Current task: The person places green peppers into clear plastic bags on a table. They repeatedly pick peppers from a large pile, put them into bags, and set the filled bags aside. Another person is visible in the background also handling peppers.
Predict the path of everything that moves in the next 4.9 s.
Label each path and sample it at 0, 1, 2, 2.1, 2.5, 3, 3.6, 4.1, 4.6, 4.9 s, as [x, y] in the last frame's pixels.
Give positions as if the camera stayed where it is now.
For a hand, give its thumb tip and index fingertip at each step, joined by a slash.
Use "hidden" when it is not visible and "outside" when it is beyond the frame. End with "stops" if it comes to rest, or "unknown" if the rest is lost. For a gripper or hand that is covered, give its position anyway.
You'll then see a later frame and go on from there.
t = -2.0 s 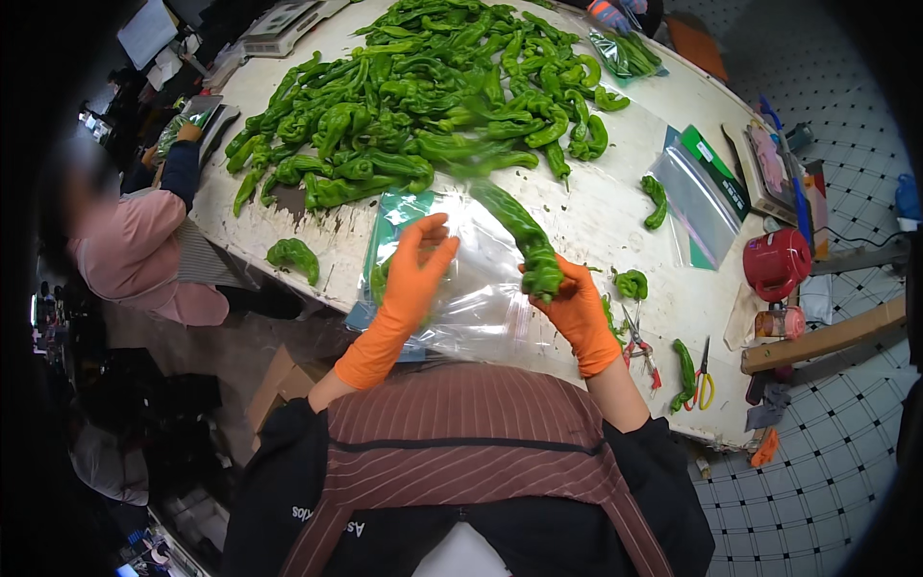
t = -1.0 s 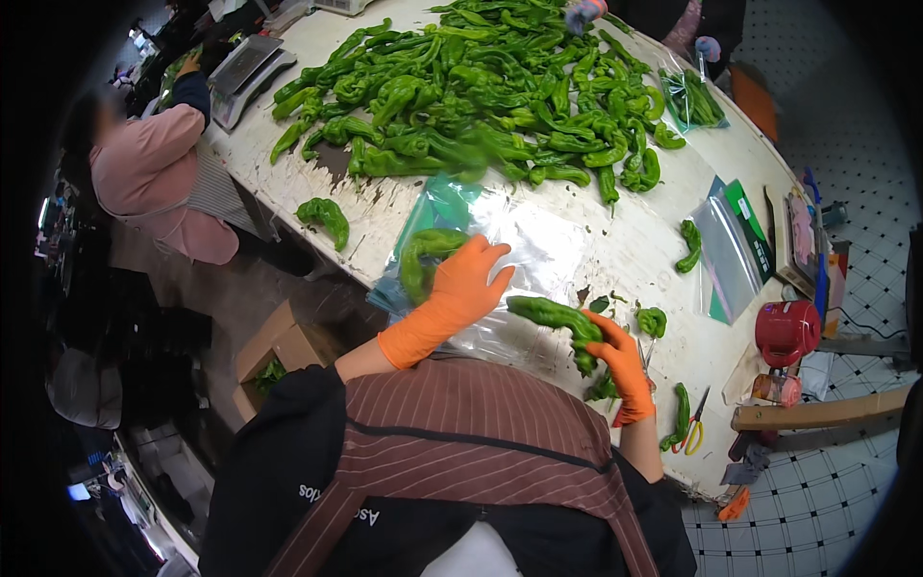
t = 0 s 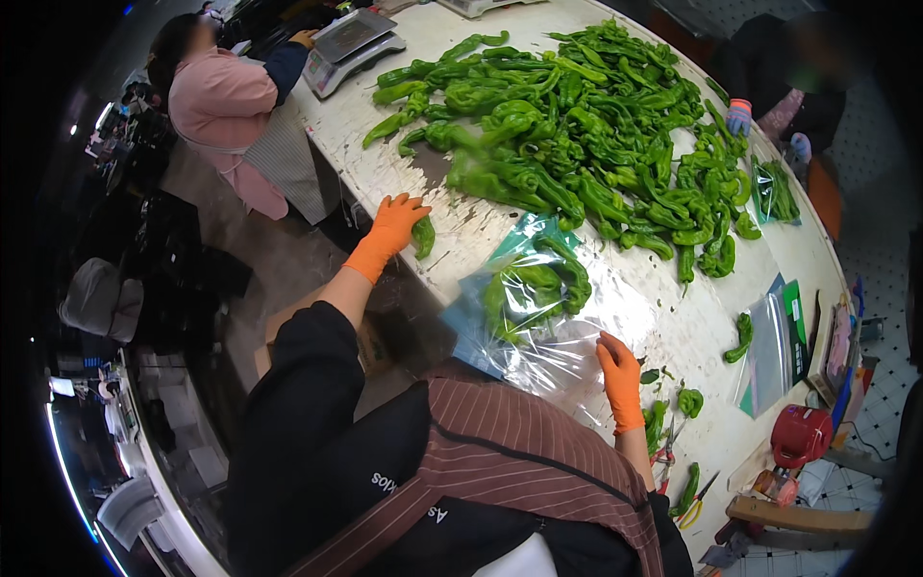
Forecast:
clear plastic bag with green and blue print: [545, 310] [605, 345] [605, 345] [605, 345] [605, 345] [569, 318] [584, 331] [569, 326] [568, 317] [539, 297]
curled green pepper: [421, 234] [663, 418] [676, 423] stops
green pepper: [508, 177] [548, 193] [610, 315] [606, 317] [635, 353] [586, 330] [598, 373] [594, 375] [551, 281] hidden
left hand: [408, 224]/[427, 206] [526, 196]/[532, 155] [615, 347]/[611, 308] [604, 357]/[605, 316] [587, 294]/[574, 240] [575, 366]/[591, 312] [553, 330]/[561, 317] [532, 348]/[542, 336] [575, 347]/[580, 340] [512, 245]/[515, 253]
right hand: [600, 348]/[602, 335] [653, 422]/[684, 408] [640, 326]/[644, 299] [633, 342]/[635, 314] [669, 387]/[681, 371] [615, 358]/[613, 350] [629, 406]/[629, 398] [631, 403]/[628, 396] [559, 321]/[563, 307] [553, 321]/[553, 300]

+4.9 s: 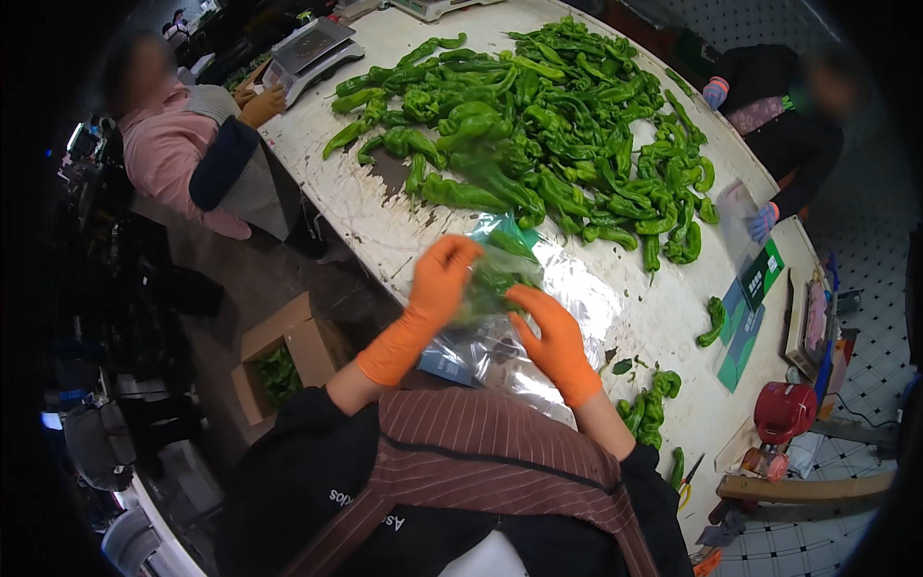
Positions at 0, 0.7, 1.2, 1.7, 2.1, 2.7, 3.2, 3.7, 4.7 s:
clear plastic bag with green and blue print: [493, 296] [366, 155] [359, 157] [347, 152] [368, 184] [316, 36] stops
green pepper: hidden [461, 143] [468, 197] [359, 191] hidden hidden hidden hidden hidden
clear plastic bag with green and blue print: hidden [513, 309] [513, 309] [513, 309] [513, 309] [513, 309] [508, 306] [506, 292] [313, 201]
left hand: [470, 245]/[474, 254] [327, 163]/[331, 169] [402, 198]/[403, 193] [389, 186]/[385, 179] [365, 170]/[366, 163] [304, 117]/[302, 113] [525, 317]/[526, 307] [502, 278]/[507, 273] [260, 183]/[262, 175]
right hand: [517, 318]/[515, 297] [481, 139]/[476, 107] [495, 191]/[496, 177] [379, 214]/[378, 192] [390, 186]/[391, 158] [557, 321]/[585, 306] [546, 334]/[561, 314] [562, 300]/[560, 296] [461, 203]/[480, 161]

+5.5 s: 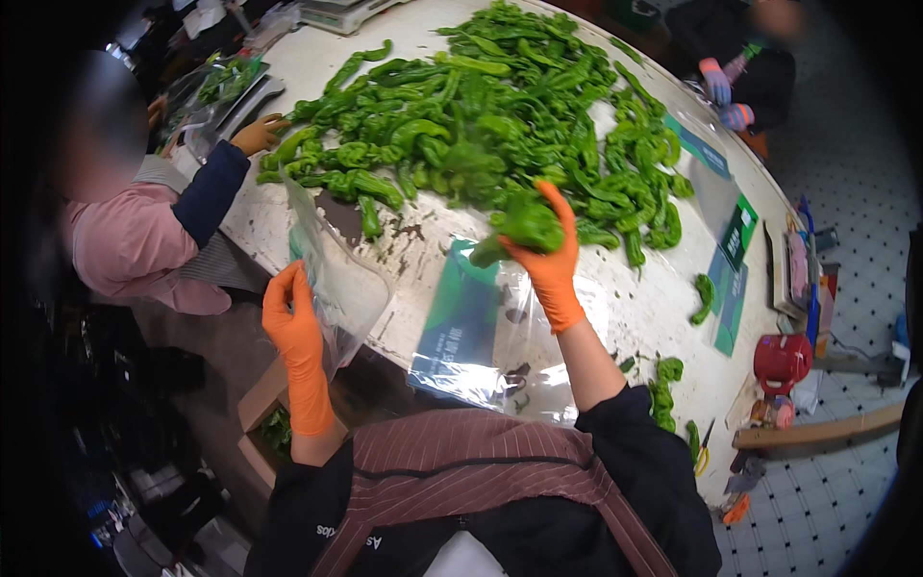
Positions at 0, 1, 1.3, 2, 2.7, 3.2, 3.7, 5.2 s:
clear plastic bag with green and blue print: [332, 281] [476, 314] [469, 317] [460, 292] [468, 312] [474, 314] [464, 308] [472, 296]
green pepper: [526, 226] [596, 308] [595, 325] [458, 304] [429, 314] [429, 314] [429, 314] hidden
green pepper: [498, 247] [616, 298] [616, 298] [616, 298] [598, 288] [624, 308] [578, 360] [456, 282]
left hand: [299, 277]/[298, 266] [486, 320]/[488, 316] [480, 316]/[479, 313] [505, 338]/[509, 326] [470, 319]/[470, 310] [481, 327]/[480, 318] [483, 312]/[481, 305] [479, 297]/[476, 292]
right hand: [501, 243]/[540, 193] [601, 333]/[620, 305] [600, 343]/[592, 331] [483, 332]/[480, 321] [603, 306]/[616, 286] [616, 325]/[636, 306] [621, 358]/[602, 372] [516, 297]/[513, 287]

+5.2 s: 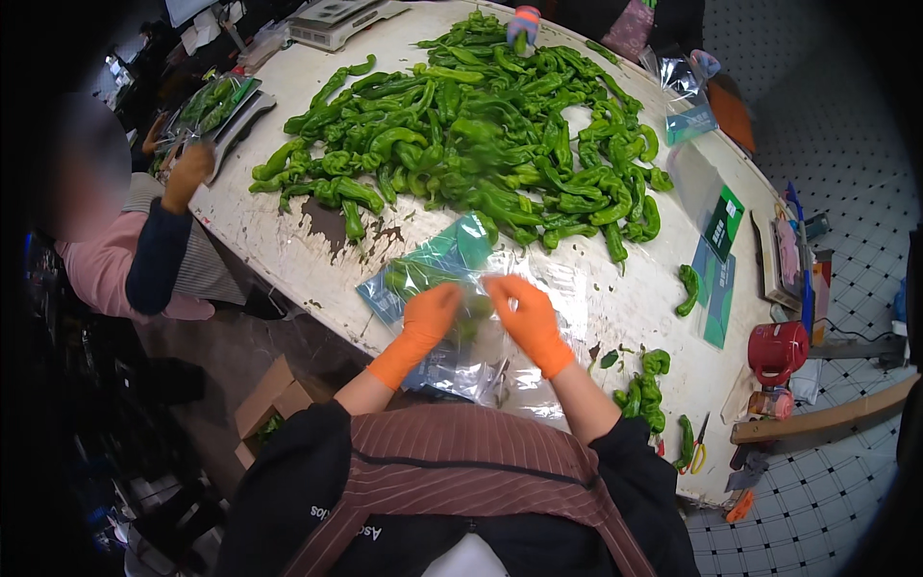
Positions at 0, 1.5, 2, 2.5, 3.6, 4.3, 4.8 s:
clear plastic bag with green and blue print: [454, 296] [462, 308] [458, 298] [471, 291] [436, 277] [452, 285] [453, 292]
green pepper: hidden [520, 358] [442, 279] [460, 243] [452, 244] stops
left hand: [459, 294]/[456, 290] [481, 309]/[478, 303] [484, 306]/[483, 297] [491, 299]/[488, 294] [470, 286]/[468, 282] stops
right hand: [489, 289]/[487, 280] [552, 373]/[557, 344] [458, 307]/[476, 282] [471, 274]/[490, 251] [433, 172]/[440, 150] [514, 172]/[522, 161] [526, 242]/[531, 208]

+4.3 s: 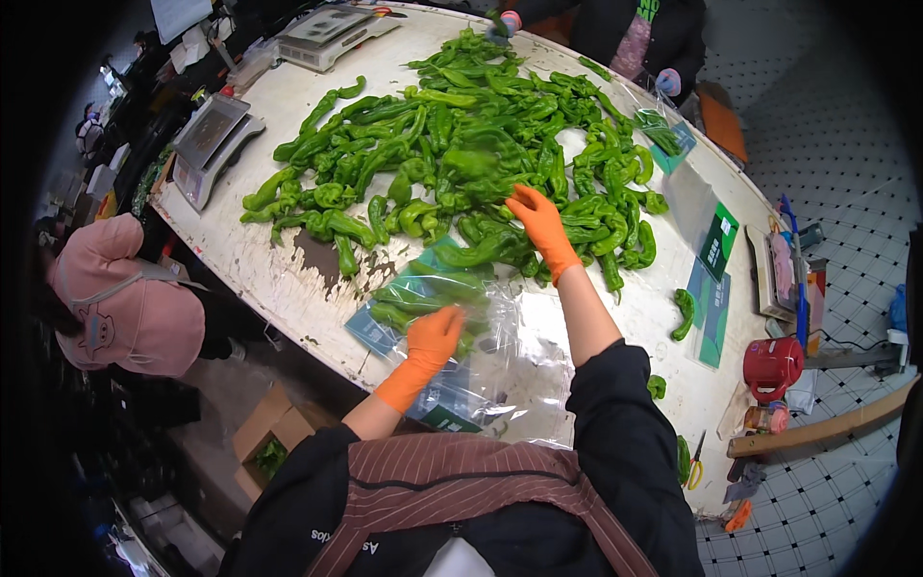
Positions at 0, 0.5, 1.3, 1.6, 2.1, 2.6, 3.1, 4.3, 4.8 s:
long green pepper: [479, 251] [483, 246] [525, 342] [515, 376] [472, 359] hidden hidden hidden hidden
green pepper: hidden hidden hidden hidden hidden [336, 235] [345, 229] [477, 253] [667, 389]
left hand: [461, 316]/[458, 313] [461, 315]/[458, 312] [451, 315]/[448, 312] [465, 329]/[463, 324] [483, 342]/[481, 334] [494, 362]/[491, 352] [353, 244]/[333, 211] [466, 262]/[474, 246] [387, 180]/[373, 145]
right hand: [508, 204]/[515, 190] [521, 274]/[525, 240] [566, 365]/[569, 341] [543, 395]/[548, 371] [457, 377]/[456, 352] [445, 376]/[443, 352] [508, 383]/[510, 368] [486, 303]/[494, 273] [653, 413]/[678, 401]

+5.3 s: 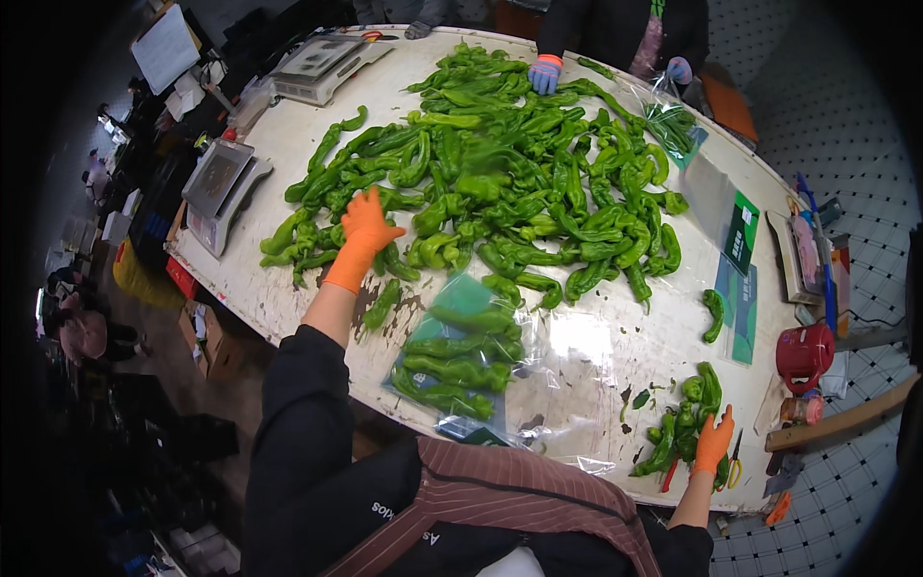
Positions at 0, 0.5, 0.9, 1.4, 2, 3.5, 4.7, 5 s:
clear plastic bag with green and blue print: [473, 358] [473, 358] [473, 358] [465, 354] [462, 359] [473, 379] [473, 352] [479, 361]
green pepper: [397, 201] [425, 216] [496, 328] [591, 406] [446, 377] hidden hidden hidden
long green pepper: hidden hidden hidden hidden hidden [550, 343] [485, 361] hidden
left hand: [402, 224]/[379, 189] [410, 173]/[430, 178] [512, 291]/[526, 327] [526, 405]/[525, 369] [514, 414]/[531, 390] [504, 347]/[512, 334] [515, 402]/[527, 373] [474, 243]/[466, 217]
right hand: [711, 416]/[727, 405] [712, 396]/[722, 383] [571, 362]/[581, 300] [613, 421]/[618, 402] [465, 394]/[461, 370] [619, 337]/[593, 315] [513, 381]/[515, 349] [554, 398]/[555, 381]

